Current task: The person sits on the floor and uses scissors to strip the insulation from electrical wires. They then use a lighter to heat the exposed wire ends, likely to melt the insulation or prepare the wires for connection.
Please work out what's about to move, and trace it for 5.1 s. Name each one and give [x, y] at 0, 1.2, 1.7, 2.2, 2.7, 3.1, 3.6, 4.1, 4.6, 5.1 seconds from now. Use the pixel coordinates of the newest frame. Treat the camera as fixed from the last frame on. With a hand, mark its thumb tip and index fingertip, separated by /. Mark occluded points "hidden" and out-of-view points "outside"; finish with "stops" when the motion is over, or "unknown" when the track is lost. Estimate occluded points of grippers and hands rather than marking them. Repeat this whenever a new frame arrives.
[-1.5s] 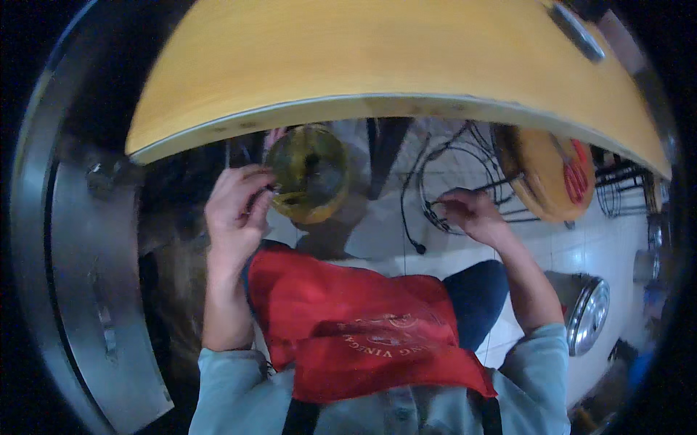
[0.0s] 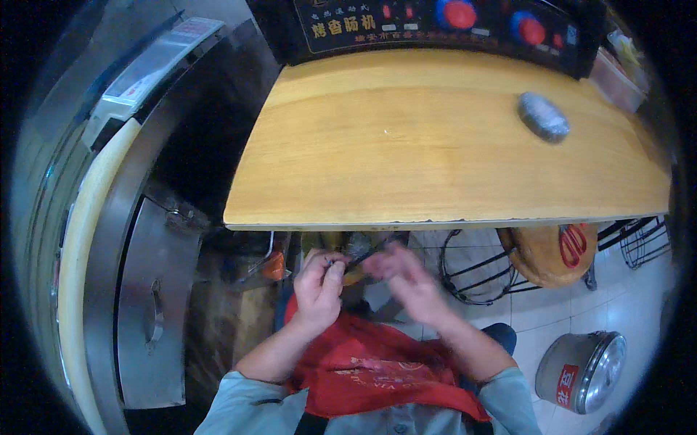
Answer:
black plug cable with blue wire ends: [365, 257] [370, 298] [358, 268] [385, 289] [419, 306] [396, 288] [399, 288] [399, 288] [398, 310] [401, 319]
red lighter: [578, 228] [578, 228] [578, 228] [578, 228] [578, 228] [578, 228] [527, 270] [451, 314] [428, 330] [437, 316]
black appliance power cord: [330, 264] [359, 241] [346, 261] [320, 224] [320, 224] [320, 224] hidden hidden hidden hidden
left hand: [335, 261]/[340, 260] [332, 265]/[346, 253] [354, 281]/[349, 270] [373, 291]/[366, 259] [413, 312]/[413, 304] [394, 294]/[407, 291] [390, 297]/[407, 297] [394, 296]/[398, 296] [397, 319]/[395, 313] [401, 325]/[399, 319]
right hand: [384, 282]/[373, 271] [344, 342]/[343, 353] [336, 311]/[343, 309] [403, 281]/[402, 277] [438, 302]/[437, 307] [598, 224]/[599, 220] [576, 196]/[579, 181] [464, 289]/[446, 286] [425, 310]/[415, 304] [414, 322]/[415, 315]

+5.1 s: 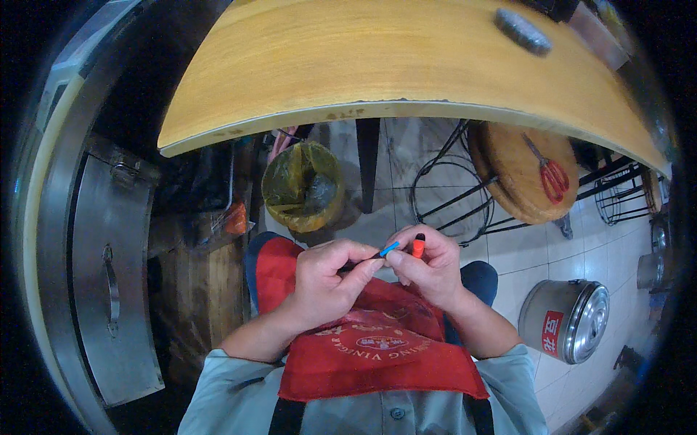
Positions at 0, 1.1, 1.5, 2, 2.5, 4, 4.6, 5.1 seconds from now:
black plug cable with blue wire ends: [377, 256] [375, 249] [358, 236] [363, 250] [341, 268] [341, 275] [342, 270] [343, 265]
red lighter: [417, 249] [421, 238] [404, 256] [392, 256] [367, 266] [362, 270] [361, 266] [364, 264]
left hand: [377, 263]/[374, 256] [367, 259]/[369, 254] [349, 244]/[356, 249] [358, 261]/[355, 255] [338, 273]/[335, 266] [342, 282]/[338, 277] [339, 278]/[338, 278] [338, 271]/[345, 276]
right hand: [392, 258]/[392, 250] [395, 241]/[393, 244] [405, 223]/[389, 241] [369, 258]/[379, 253] [351, 273]/[355, 264] stops

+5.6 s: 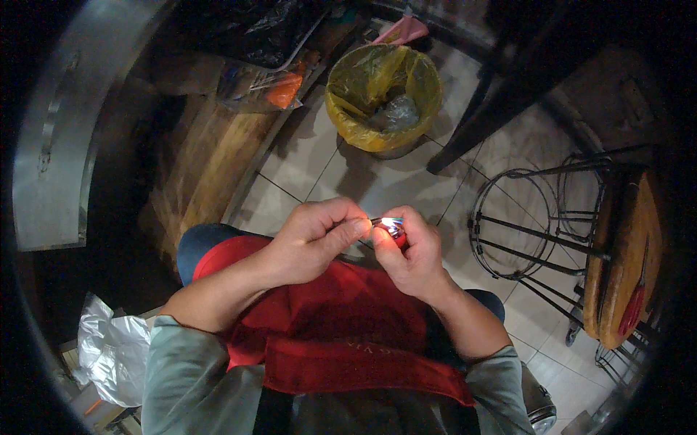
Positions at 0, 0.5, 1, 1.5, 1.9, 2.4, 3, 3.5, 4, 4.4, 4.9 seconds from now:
left hand: [362, 226]/[363, 235] [367, 226]/[365, 224] [357, 233]/[362, 222] stops

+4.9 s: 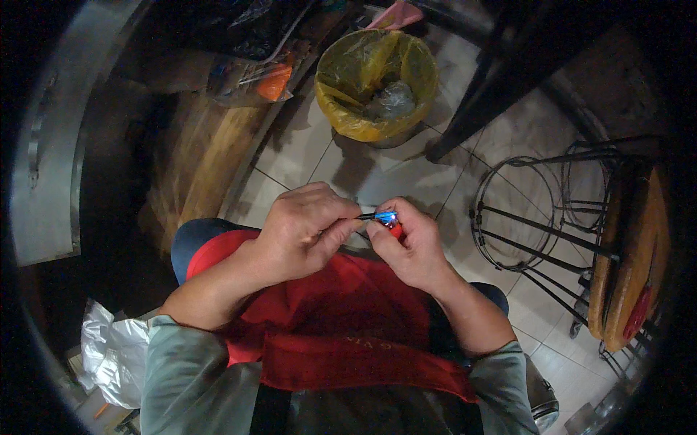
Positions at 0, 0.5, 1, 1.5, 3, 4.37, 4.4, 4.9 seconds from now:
black plug cable with blue wire ends: [367, 215] [447, 179] [489, 224] [459, 241] [421, 227] [373, 168] [375, 171] hidden
red lighter: [394, 228] [609, 284] [645, 296] hidden hidden hidden hidden hidden
left hand: [352, 226]/[355, 217] [429, 179]/[421, 190] [469, 224]/[458, 236] [440, 248]/[429, 240] [408, 243]/[403, 232] [363, 182]/[367, 184] [364, 184]/[367, 184] [354, 229]/[357, 232]
right hand: [369, 230]/[377, 221] [574, 284]/[590, 271] unknown

